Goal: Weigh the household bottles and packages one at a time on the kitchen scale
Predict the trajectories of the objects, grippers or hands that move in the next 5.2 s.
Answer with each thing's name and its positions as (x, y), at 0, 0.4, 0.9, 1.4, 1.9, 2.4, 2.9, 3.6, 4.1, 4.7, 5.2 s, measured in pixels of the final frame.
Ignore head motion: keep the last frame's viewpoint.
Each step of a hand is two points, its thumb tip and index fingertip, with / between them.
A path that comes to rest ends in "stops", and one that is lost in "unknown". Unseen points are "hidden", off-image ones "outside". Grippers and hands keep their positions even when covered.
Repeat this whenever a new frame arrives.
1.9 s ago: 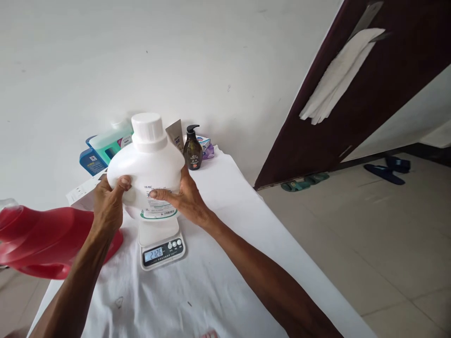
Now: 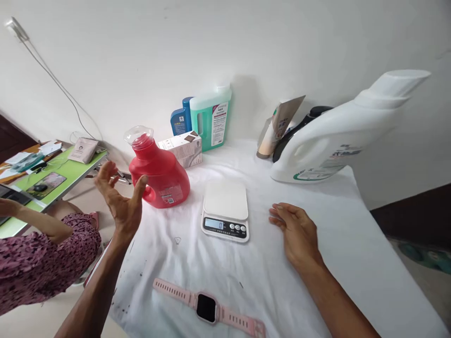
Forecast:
red detergent jug: (161, 175) (157, 173) (155, 179) (189, 144) (229, 154) (230, 159) (230, 161) (228, 161) (228, 161) (228, 163) (234, 163)
left hand: (150, 178)/(121, 164) (147, 178)/(139, 183) (144, 184)/(128, 201) (179, 150)/(157, 174) (224, 157)/(197, 173) (227, 164)/(199, 177) (198, 160)/(200, 173) (178, 176)/(179, 194) (181, 176)/(180, 194) (196, 162)/(200, 172) (238, 164)/(203, 178)
right hand: (275, 204)/(279, 206) (270, 204)/(270, 207) (276, 199)/(269, 206) (290, 197)/(270, 205) (301, 198)/(277, 207) (302, 198)/(278, 208) (296, 199)/(272, 209) (292, 199)/(269, 210) (290, 198)/(268, 210) (216, 258)/(234, 277) (212, 274)/(224, 275)

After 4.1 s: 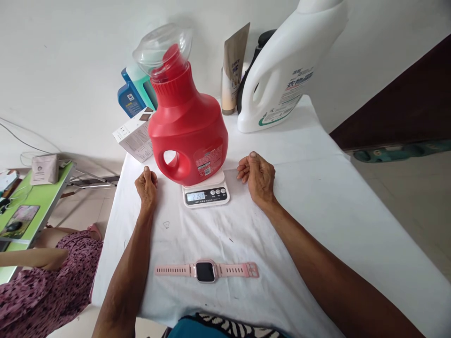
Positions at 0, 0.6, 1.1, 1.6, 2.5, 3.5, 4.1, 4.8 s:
red detergent jug: (187, 131) (186, 134) (186, 132) (274, 101) (283, 99) (285, 94) stops
white cardboard box: (134, 136) (134, 136) (134, 136) (134, 136) (134, 136) (144, 137) (202, 143) (204, 149)
left hand: (147, 165)/(155, 183) (137, 145)/(157, 154) (181, 131)/(160, 160) (283, 85)/(241, 120) (272, 105)/(247, 111) (143, 145)/(126, 144) (191, 158)/(172, 138) unknown
right hand: (253, 148)/(240, 167) (198, 232)/(220, 241) (204, 245)/(215, 241) (206, 243)/(215, 240) (207, 234)/(218, 239) (204, 232)/(215, 237) stops

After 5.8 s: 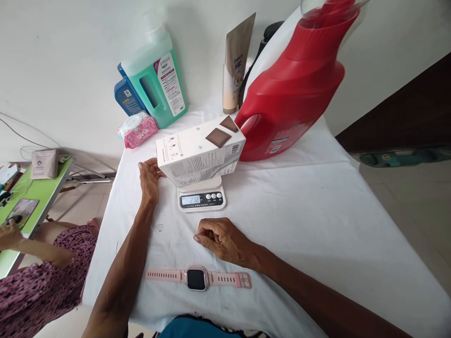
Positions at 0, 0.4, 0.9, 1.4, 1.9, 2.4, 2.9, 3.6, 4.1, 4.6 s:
white cardboard box: (201, 153) (195, 155) (254, 160) (306, 159) stops
pink wet wipes pack: (138, 130) (138, 130) (138, 130) (138, 130) (138, 130) (140, 132) (138, 137) (191, 153) (203, 162) (198, 165)

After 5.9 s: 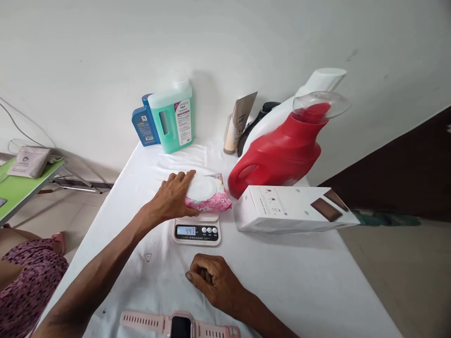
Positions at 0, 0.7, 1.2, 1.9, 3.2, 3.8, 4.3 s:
pink wet wipes pack: (206, 193) (204, 145) (214, 138) (217, 141) (217, 141) hidden hidden
green liquid bottle: (173, 117) (173, 117) (173, 117) (172, 117) (178, 154) (193, 157) (197, 157)
left hand: (195, 213)/(197, 175) (208, 150)/(189, 143) (222, 139)/(206, 137) (168, 108)/(161, 118) (169, 159)/(153, 173) (189, 165)/(164, 178) unknown

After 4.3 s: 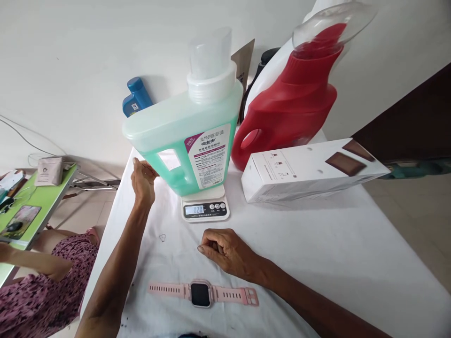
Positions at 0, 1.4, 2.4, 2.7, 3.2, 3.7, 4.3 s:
green liquid bottle: (192, 136) (190, 138) (202, 108) (213, 105) stops
small blue bottle: (137, 99) (137, 99) (137, 99) (137, 99) (137, 99) (141, 110) (141, 121)

